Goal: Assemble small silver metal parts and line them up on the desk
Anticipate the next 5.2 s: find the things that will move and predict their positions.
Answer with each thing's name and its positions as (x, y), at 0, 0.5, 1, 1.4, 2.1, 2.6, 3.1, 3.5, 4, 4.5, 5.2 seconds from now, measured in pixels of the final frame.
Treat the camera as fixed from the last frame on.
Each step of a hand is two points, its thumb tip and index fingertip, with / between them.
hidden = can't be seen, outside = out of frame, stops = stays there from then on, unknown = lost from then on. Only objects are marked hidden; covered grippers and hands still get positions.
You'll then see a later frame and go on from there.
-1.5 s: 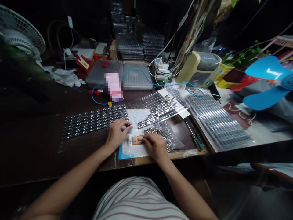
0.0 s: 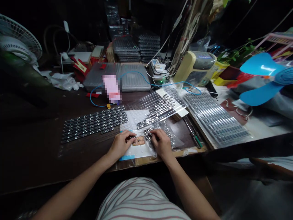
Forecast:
small silver metal part: (135, 136) (139, 140) (137, 136) (136, 136) (136, 131) (144, 140) (143, 138) (118, 127) hidden hidden hidden
small silver metal part: hidden hidden hidden hidden hidden hidden hidden hidden (140, 123) (134, 129) (139, 140)
left hand: (135, 138)/(137, 136) (139, 140)/(140, 139) (136, 136)/(138, 136) (135, 135)/(136, 135) (137, 131)/(138, 131) (144, 140)/(145, 139) (142, 137)/(143, 136) (117, 126)/(117, 126) (141, 121)/(140, 122) (132, 130)/(135, 129) (139, 140)/(140, 139)
right hand: (154, 134)/(150, 133) (154, 133)/(149, 131) (145, 136)/(145, 136) (137, 140)/(136, 139) (149, 137)/(148, 137) (154, 134)/(151, 134) (153, 135)/(150, 133) (137, 140)/(138, 141) (142, 139)/(141, 134) (151, 136)/(149, 136) (153, 135)/(149, 134)

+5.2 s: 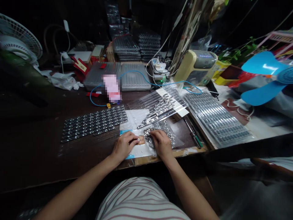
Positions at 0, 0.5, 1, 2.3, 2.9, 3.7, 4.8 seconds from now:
small silver metal part: (138, 140) (137, 136) (136, 135) (144, 140) (112, 127) hidden hidden
small silver metal part: hidden hidden hidden hidden hidden (133, 131) (137, 136)
left hand: (138, 140)/(140, 139) (136, 135)/(137, 135) (135, 135)/(137, 135) (144, 139)/(145, 139) (113, 126)/(114, 126) (131, 131)/(135, 130) (136, 137)/(137, 137)
right hand: (152, 134)/(149, 133) (143, 138)/(143, 137) (147, 137)/(145, 131) (152, 135)/(150, 134) (137, 139)/(136, 139) (151, 134)/(149, 134) (146, 137)/(145, 137)

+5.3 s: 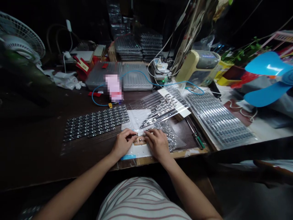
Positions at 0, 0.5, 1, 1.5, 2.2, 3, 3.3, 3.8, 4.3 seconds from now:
small silver metal part: (137, 134) (140, 133) (145, 140) (133, 127) hidden hidden hidden hidden hidden
small silver metal part: hidden hidden hidden hidden (140, 125) (137, 136) (140, 139) (140, 140) (137, 134)
left hand: (136, 135)/(137, 135) (140, 134)/(141, 133) (145, 140)/(147, 139) (133, 128)/(134, 127) (141, 125)/(140, 125) (137, 137)/(138, 136) (139, 140)/(141, 138) (140, 140)/(141, 139) (136, 134)/(137, 134)
right hand: (145, 137)/(144, 132) (153, 135)/(151, 134) (154, 135)/(152, 134) (147, 138)/(146, 137) (144, 138)/(142, 134) (154, 134)/(151, 133) (155, 134)/(151, 132) (153, 135)/(150, 134) (142, 138)/(141, 134)

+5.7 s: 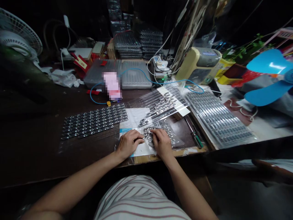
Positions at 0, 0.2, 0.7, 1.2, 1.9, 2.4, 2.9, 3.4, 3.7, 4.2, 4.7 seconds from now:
green-handled screwdriver: (196, 136) (196, 136) (196, 134) (159, 151) (154, 152) (151, 152) (149, 149) (152, 151) (151, 149) (149, 151) (151, 149)
small silver metal part: (143, 139) (143, 139) (133, 126) (137, 129) (137, 132) (137, 133) (137, 133) (135, 131) (132, 130) (134, 131) (135, 131)
left hand: (144, 139)/(144, 139) (143, 140)/(145, 139) (133, 127)/(134, 124) (138, 130)/(140, 128) (139, 133)/(139, 131) (138, 135)/(138, 132) (139, 135)/(139, 131) (137, 132)/(137, 130) stops
right hand: (154, 133)/(150, 131) (154, 134)/(150, 132) (186, 131)/(184, 126) (163, 155)/(157, 148) (154, 152)/(149, 144) (148, 151)/(149, 150) (146, 147)/(146, 152) (155, 147)/(146, 147) (152, 150)/(148, 148) (148, 152)/(149, 145) (153, 146)/(151, 147)

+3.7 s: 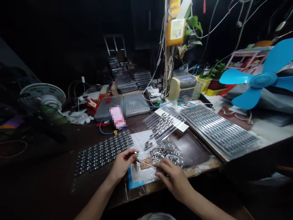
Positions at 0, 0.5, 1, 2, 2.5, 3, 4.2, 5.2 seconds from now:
green-handled screwdriver: (155, 168) (155, 172) (156, 170) (155, 168) (155, 167) (187, 150) (189, 148) (189, 148)
small silver metal part: (136, 153) (138, 155) (140, 154) (138, 153) (138, 153) (126, 146) hidden hidden
small silver metal part: hidden hidden hidden hidden hidden hidden (146, 144) (140, 161)
left hand: (138, 155)/(139, 153) (139, 155)/(140, 153) (140, 155)/(140, 153) (139, 153)/(140, 152) (138, 153)/(140, 151) (127, 148)/(127, 145) (146, 142)/(145, 142) (139, 161)/(141, 160)
right hand: (157, 170)/(154, 171) (155, 175)/(155, 168) (159, 167)/(158, 170) (157, 169)/(157, 163) (157, 172)/(157, 168) (185, 153)/(186, 148) (160, 157)/(157, 156) (155, 160)/(154, 158)

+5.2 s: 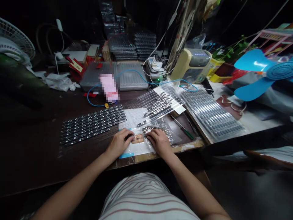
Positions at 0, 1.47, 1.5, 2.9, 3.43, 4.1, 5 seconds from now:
small silver metal part: (134, 136) (135, 132) (135, 132) (138, 133) (106, 128) (107, 127) hidden
left hand: (133, 136)/(135, 135) (133, 133)/(135, 132) (133, 133)/(135, 133) (137, 132)/(139, 131) (107, 127)/(106, 128) (108, 128)/(108, 126) (126, 140)/(128, 138)
right hand: (148, 136)/(147, 134) (141, 137)/(139, 131) (143, 136)/(140, 129) (151, 132)/(149, 132) (150, 132)/(147, 131) (150, 133)/(147, 132) (137, 138)/(135, 137)

